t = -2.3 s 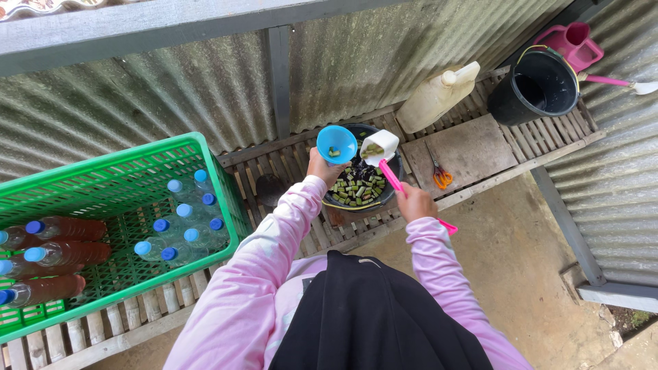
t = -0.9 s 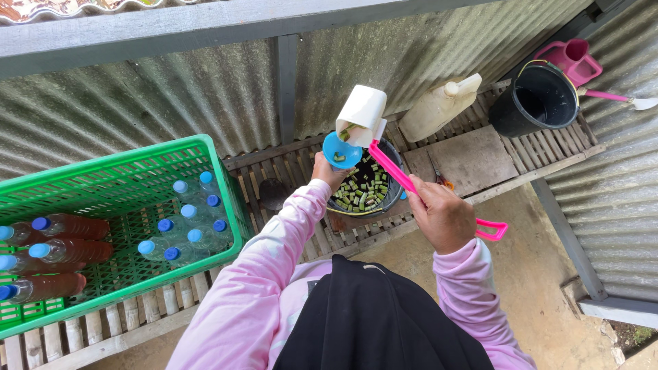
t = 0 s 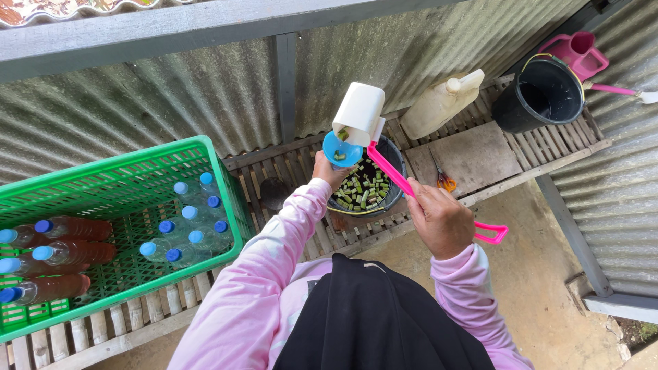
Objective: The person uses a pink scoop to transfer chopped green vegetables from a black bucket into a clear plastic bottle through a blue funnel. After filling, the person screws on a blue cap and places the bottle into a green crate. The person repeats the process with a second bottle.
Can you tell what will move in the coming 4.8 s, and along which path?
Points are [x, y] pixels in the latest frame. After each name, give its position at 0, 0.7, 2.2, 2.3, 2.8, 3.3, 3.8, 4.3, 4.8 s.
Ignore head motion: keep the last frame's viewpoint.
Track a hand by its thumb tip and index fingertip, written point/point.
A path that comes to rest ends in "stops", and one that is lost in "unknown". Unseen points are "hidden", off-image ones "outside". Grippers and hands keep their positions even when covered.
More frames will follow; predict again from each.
white scoop with pink handle: [381, 161] [383, 168] [389, 185] [394, 178] [401, 156] [384, 164] [384, 164] [387, 163] [387, 159]
right hand: [411, 198]/[411, 178] [410, 204]/[413, 184] [400, 201]/[402, 194] [410, 199]/[412, 191] [427, 192]/[428, 175] [411, 198]/[412, 180] stops

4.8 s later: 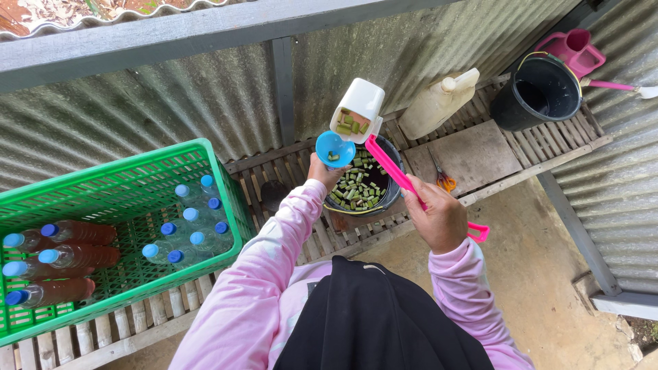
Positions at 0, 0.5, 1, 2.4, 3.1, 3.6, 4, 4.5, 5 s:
white scoop with pink handle: [379, 154] [378, 157] [375, 160] [375, 163] [374, 164] [376, 163] [376, 161] [393, 159] [373, 197]
right hand: [407, 191]/[408, 174] [405, 194]/[407, 176] [401, 197]/[404, 179] [401, 200]/[406, 182] [401, 201]/[405, 183] [402, 200]/[406, 182] [401, 198]/[405, 181] [408, 188]/[410, 177] [383, 201]/[384, 203]

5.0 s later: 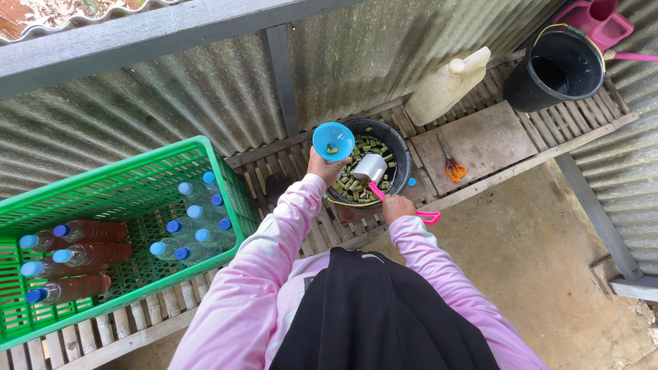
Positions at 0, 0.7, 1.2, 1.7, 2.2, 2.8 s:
white scoop with pink handle: [376, 190] [381, 187] [386, 177] [385, 184] [381, 177] [396, 143]
right hand: [386, 195]/[387, 196] [396, 196]/[392, 190] [402, 194]/[397, 179] [391, 197]/[393, 186] [388, 194]/[390, 181] [417, 184]/[420, 166]

